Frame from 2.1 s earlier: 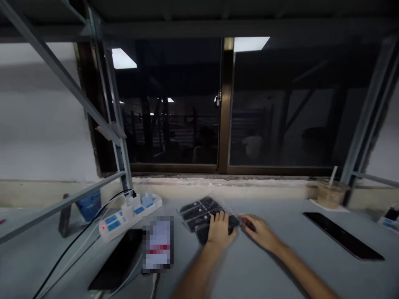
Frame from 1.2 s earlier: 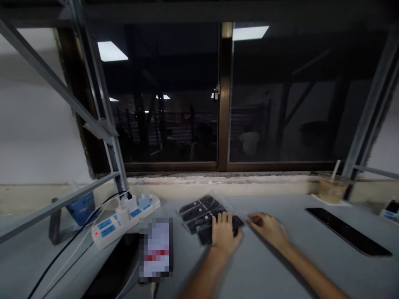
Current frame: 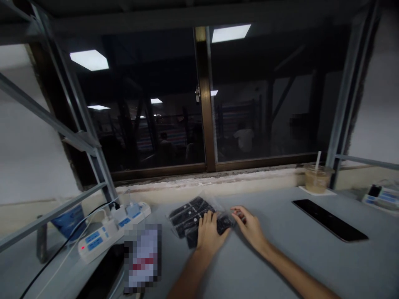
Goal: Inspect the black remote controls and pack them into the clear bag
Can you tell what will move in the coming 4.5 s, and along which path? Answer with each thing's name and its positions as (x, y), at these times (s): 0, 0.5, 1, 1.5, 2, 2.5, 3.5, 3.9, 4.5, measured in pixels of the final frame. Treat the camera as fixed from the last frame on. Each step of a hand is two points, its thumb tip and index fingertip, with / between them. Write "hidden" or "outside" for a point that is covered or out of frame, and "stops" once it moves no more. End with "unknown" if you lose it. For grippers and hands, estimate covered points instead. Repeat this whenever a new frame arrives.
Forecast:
black remote control: (208, 231) (209, 227) (206, 227) (207, 225) (210, 224) (212, 223) (218, 222) (232, 207) (257, 200)
clear plastic bag: (212, 228) (215, 223) (214, 223) (215, 222) (214, 223) (215, 223) (213, 224) (211, 219) (220, 235)
left hand: (227, 229)/(219, 214) (225, 220)/(219, 214) (223, 221)/(217, 213) (223, 226)/(218, 215) (226, 229)/(224, 216) (226, 229)/(225, 214) (223, 230)/(222, 214) (216, 225)/(214, 211) (227, 234)/(220, 228)
right hand: (234, 214)/(231, 211) (240, 207)/(236, 204) (243, 206)/(240, 209) (244, 205)/(238, 211) (236, 218)/(234, 221) (236, 216)/(233, 220) (233, 218)/(235, 227) (251, 196)/(247, 198) (275, 201)/(277, 198)

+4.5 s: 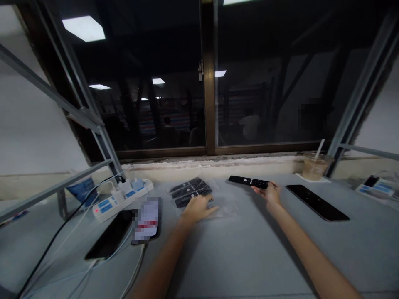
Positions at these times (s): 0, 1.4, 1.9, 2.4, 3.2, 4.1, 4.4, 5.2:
black remote control: (251, 182) (245, 186) stops
black remote control: (193, 198) (194, 197) (194, 197) (198, 193) (203, 193) (204, 197) (205, 200) (205, 203)
clear plastic bag: (196, 197) (195, 196) (196, 196) (199, 193) (204, 193) (207, 197) (208, 200) (206, 204)
left hand: (219, 207)/(214, 203) (202, 199)/(200, 191) (204, 202)/(198, 192) (207, 195)/(203, 186) (212, 197)/(208, 189) (215, 201)/(211, 191) (216, 205)/(213, 193) (219, 207)/(218, 196)
right hand: (267, 183)/(270, 181) (250, 187)/(262, 181) (252, 186)/(260, 180) (252, 186)/(259, 179) (243, 184)/(242, 182) (234, 189)/(231, 192) (234, 193)/(229, 195) (231, 198)/(225, 195)

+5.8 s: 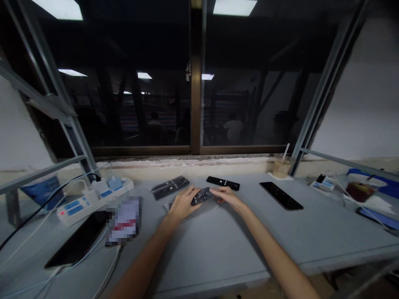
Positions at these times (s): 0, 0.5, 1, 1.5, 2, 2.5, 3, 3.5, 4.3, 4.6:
black remote control: (196, 199) (201, 191) (210, 187) (218, 184) (214, 188) stops
clear plastic bag: (195, 199) (190, 194) (184, 192) (189, 201) (192, 205) (192, 209) stops
left hand: (201, 202)/(203, 191) (194, 198)/(195, 187) (190, 189)/(187, 188) (197, 193)/(196, 199) (197, 196)/(196, 196) (189, 187)/(189, 193) (187, 187)/(187, 195) (190, 188)/(188, 198) (172, 190)/(171, 187) (174, 191)/(173, 186)
right hand: (211, 191)/(209, 193) (216, 183)/(214, 183) unknown

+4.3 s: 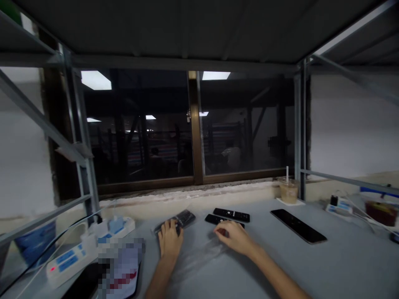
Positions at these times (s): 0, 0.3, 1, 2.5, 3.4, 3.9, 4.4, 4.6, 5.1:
black remote control: (178, 224) (179, 223) (178, 223) (184, 222) (193, 224) (197, 235) (200, 230) (204, 231) (206, 228)
clear plastic bag: (179, 223) (180, 222) (179, 222) (188, 220) (198, 222) (200, 234) (202, 230) stops
left hand: (179, 226)/(178, 223) (181, 228)/(179, 221) (172, 236)/(176, 224) (184, 232)/(180, 220) (198, 231)/(193, 219) (203, 244)/(197, 232) (203, 238)/(199, 226) (209, 239)/(203, 228) (203, 238)/(202, 224)
right hand: (218, 232)/(214, 236) (215, 236)/(209, 240) (223, 227)/(218, 230) (218, 231)/(214, 229) (224, 218)/(223, 217) (221, 224)/(220, 229) (221, 228)/(223, 231) (224, 224)/(229, 232) (222, 222)/(225, 227)

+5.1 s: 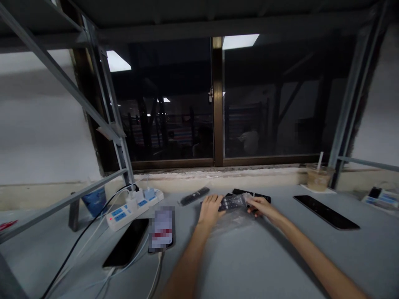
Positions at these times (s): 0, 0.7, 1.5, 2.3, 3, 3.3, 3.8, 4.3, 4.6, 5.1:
black remote control: (227, 203) (227, 199) (255, 194) (247, 195) (240, 199) (238, 202) (237, 204) (240, 202) stops
clear plastic bag: (226, 204) (222, 200) (223, 203) (222, 212) (216, 216) (214, 220) (219, 224) stops
left hand: (225, 211)/(224, 200) (219, 209)/(220, 191) (219, 199)/(214, 202) (220, 211)/(222, 210) (237, 219)/(232, 214) (234, 216)/(233, 204) (248, 236)/(241, 218) (243, 226)/(237, 212) (220, 200)/(219, 197) (220, 213)/(211, 204)
right hand: (243, 200)/(245, 205) (244, 196)/(241, 199) (276, 183)/(270, 186) (263, 186)/(259, 185) (246, 203)/(248, 196) (245, 208)/(248, 204) (245, 210)/(241, 203) (250, 208)/(247, 203) (249, 204)/(247, 199) (239, 215)/(236, 217)

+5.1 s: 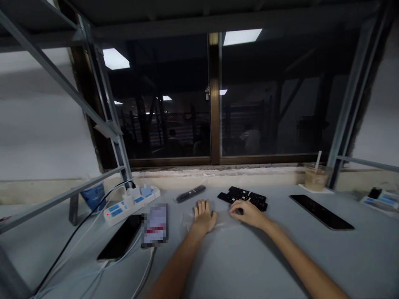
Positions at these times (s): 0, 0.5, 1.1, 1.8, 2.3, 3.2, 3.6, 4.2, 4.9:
black remote control: (191, 194) (191, 194) (191, 193) (191, 198) (194, 199) (207, 200) (208, 203) (215, 203) (248, 191)
clear plastic bag: (192, 193) (192, 193) (192, 192) (192, 197) (196, 198) (210, 200) (211, 202) (214, 204) (209, 200)
left hand: (214, 211)/(206, 201) (200, 201)/(186, 196) (192, 201)/(185, 195) (195, 205)/(187, 200) (195, 204)/(193, 195) (211, 205)/(208, 198) (215, 208)/(210, 200) (225, 211)/(215, 200) (211, 197)/(205, 199)
right hand: (231, 213)/(230, 215) (234, 216)/(228, 215) (239, 202)/(234, 201) (245, 206)/(244, 203) (247, 203)/(246, 201) (237, 192)/(234, 196) (234, 199)/(232, 199) (233, 198)/(230, 203) (266, 181)/(261, 182)

